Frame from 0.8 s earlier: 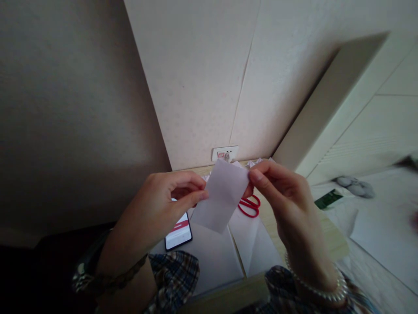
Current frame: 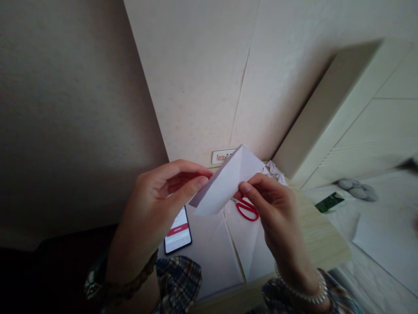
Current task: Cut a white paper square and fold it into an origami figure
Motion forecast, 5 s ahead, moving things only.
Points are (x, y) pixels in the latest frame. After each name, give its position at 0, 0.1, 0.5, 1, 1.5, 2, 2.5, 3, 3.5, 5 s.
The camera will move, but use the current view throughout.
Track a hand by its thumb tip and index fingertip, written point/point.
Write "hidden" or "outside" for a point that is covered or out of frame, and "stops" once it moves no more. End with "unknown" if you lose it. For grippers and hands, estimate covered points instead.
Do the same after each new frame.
creased white paper square: (228, 181) (228, 181) (230, 178) (230, 175) (229, 182) (227, 182) (226, 189) (233, 202) (232, 207) (215, 187)
left hand: (208, 177)/(214, 180) (209, 179)/(212, 181) (214, 179)/(214, 176) (216, 178)/(222, 176) (212, 176)/(219, 181) (215, 178)/(214, 178) (220, 190)/(216, 182) (219, 191)/(216, 197) (221, 190)/(225, 196) (183, 172)/(188, 175)
right hand: (236, 183)/(238, 198) (236, 183)/(238, 197) (233, 183)/(233, 195) (234, 184)/(236, 196) (238, 184)/(243, 201) (236, 186)/(237, 201) (240, 189)/(240, 198) (238, 187)/(243, 196) (234, 193)/(238, 199) (248, 184)/(251, 190)

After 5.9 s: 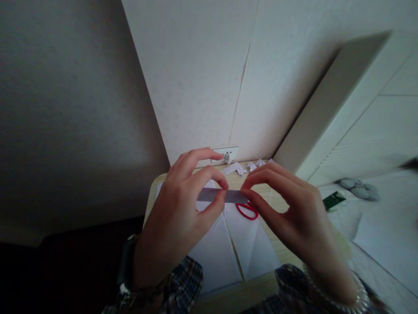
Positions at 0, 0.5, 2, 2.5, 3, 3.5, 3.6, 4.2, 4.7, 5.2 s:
creased white paper square: (225, 196) (232, 203) (234, 153) (235, 169) (226, 189) (224, 194) (225, 193) (232, 195) (232, 195) (225, 183)
left hand: (216, 185)/(226, 192) (202, 188)/(208, 195) (210, 181)/(211, 166) (207, 176)/(214, 177) (204, 179)/(211, 182) (201, 179)/(210, 184) (201, 177)/(210, 177) (207, 181)/(209, 174) (207, 178)/(211, 174) (198, 171)/(199, 168)
right hand: (242, 190)/(243, 195) (264, 188)/(268, 197) (227, 186)/(226, 185) (238, 178)/(237, 171) (247, 186)/(248, 177) (240, 194)/(240, 187) (246, 189)/(246, 191) (255, 180)/(258, 192) (260, 180)/(261, 183) (266, 183)/(264, 177)

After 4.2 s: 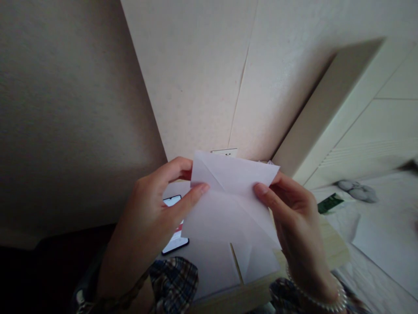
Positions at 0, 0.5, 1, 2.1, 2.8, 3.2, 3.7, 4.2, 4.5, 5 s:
creased white paper square: (230, 197) (230, 197) (223, 185) (231, 181) (230, 189) (234, 196) (232, 192) (231, 195) (230, 194) (230, 190)
left hand: (204, 183)/(207, 176) (205, 181)/(209, 176) (196, 174)/(197, 171) (212, 179)/(223, 172) (223, 188)/(233, 174) (220, 180)/(228, 164) (225, 182)/(220, 152) (221, 181)/(220, 162) stops
right hand: (252, 183)/(255, 194) (258, 182)/(259, 185) (263, 185)/(262, 180) (262, 185)/(279, 174) (256, 183)/(270, 172) (268, 185)/(272, 178) (266, 184)/(275, 172) (265, 190)/(272, 174) (261, 197)/(269, 181) (258, 198)/(269, 179)

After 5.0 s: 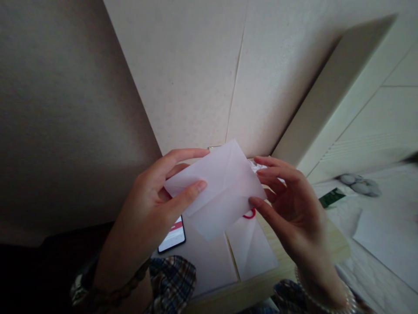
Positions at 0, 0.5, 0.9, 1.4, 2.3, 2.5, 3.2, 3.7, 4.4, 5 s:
creased white paper square: (219, 189) (218, 193) (219, 199) (218, 201) (218, 203) (223, 199) (217, 203) (216, 205) (245, 164) (218, 208)
left hand: (208, 180)/(209, 158) (206, 176)/(209, 157) (203, 176)/(217, 168) (205, 177)/(217, 169) (211, 182)/(217, 158) (207, 182)/(216, 171) (202, 178)/(216, 180) (196, 173)/(208, 169) (201, 166)/(219, 172) (203, 190)/(211, 170)
right hand: (251, 197)/(261, 176) (253, 195)/(263, 175) (256, 196)/(267, 176) (255, 197)/(269, 175) (243, 193)/(241, 194) (248, 188)/(248, 190) (243, 192)/(236, 187) (259, 182)/(243, 191) (253, 182)/(249, 186) (244, 186)/(261, 157)

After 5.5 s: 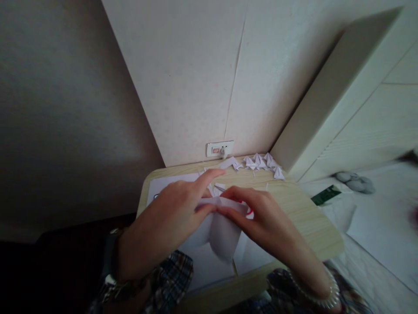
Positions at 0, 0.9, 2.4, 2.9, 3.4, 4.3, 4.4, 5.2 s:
creased white paper square: (217, 222) (231, 189) (210, 171) (217, 177) (218, 183) (226, 181) (232, 172) (243, 159)
left hand: (213, 202)/(222, 174) (204, 158)/(196, 162) unknown
right hand: (218, 209)/(220, 208) (247, 181)/(253, 163) (241, 186)/(260, 175) (244, 191)/(260, 174) (240, 191)/(248, 184) (249, 184)/(249, 192) (257, 179)/(257, 189) (249, 179)/(247, 165)

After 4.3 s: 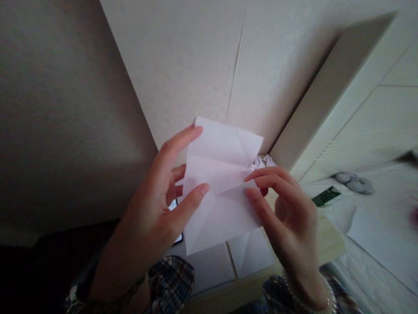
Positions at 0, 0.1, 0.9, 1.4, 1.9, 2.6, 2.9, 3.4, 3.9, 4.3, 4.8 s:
creased white paper square: (223, 183) (230, 175) (240, 161) (250, 158) (251, 159) (251, 149) (240, 144) (232, 161) (214, 163) (214, 185) (215, 196)
left hand: (207, 181)/(202, 131) (207, 179)/(193, 124) (216, 175)/(222, 160) (229, 186)/(240, 169) (228, 183)/(233, 157) (227, 170)/(220, 166) (214, 166)/(213, 164) (212, 156)/(210, 151) (218, 172)/(223, 172) (198, 162)/(201, 163) (201, 194)/(195, 198)
right hand: (247, 186)/(247, 194) (255, 181)/(255, 191) (247, 181)/(245, 167) (245, 179)/(252, 160) (244, 177)/(260, 159) (249, 167)/(271, 149) (240, 169)/(307, 120) (227, 177)/(224, 153) (231, 181)/(220, 162) (268, 181)/(265, 166) (245, 195)/(245, 194)

